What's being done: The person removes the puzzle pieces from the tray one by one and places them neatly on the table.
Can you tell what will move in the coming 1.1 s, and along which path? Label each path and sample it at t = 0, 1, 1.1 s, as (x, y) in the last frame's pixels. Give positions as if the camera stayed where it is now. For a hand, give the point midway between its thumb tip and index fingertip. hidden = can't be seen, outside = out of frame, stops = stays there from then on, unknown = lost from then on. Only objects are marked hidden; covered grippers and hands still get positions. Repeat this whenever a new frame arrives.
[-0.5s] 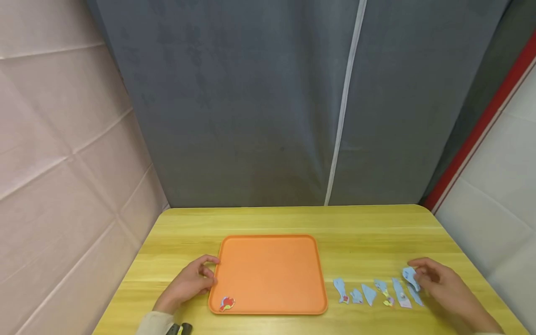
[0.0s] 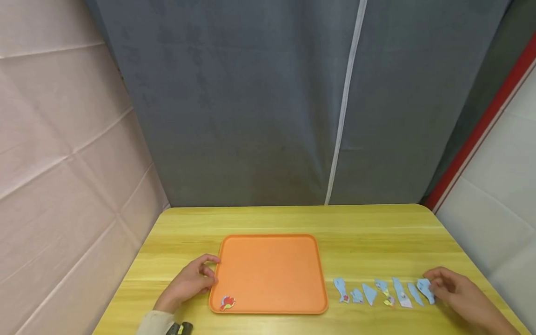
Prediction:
right hand: (428, 282) (422, 275) (418, 272)

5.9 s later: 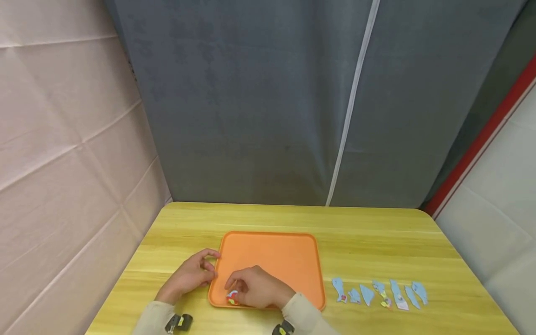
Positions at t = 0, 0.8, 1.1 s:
red multicolored puzzle piece: (233, 297) (257, 285) (272, 282)
right hand: (228, 298) (251, 284) (267, 280)

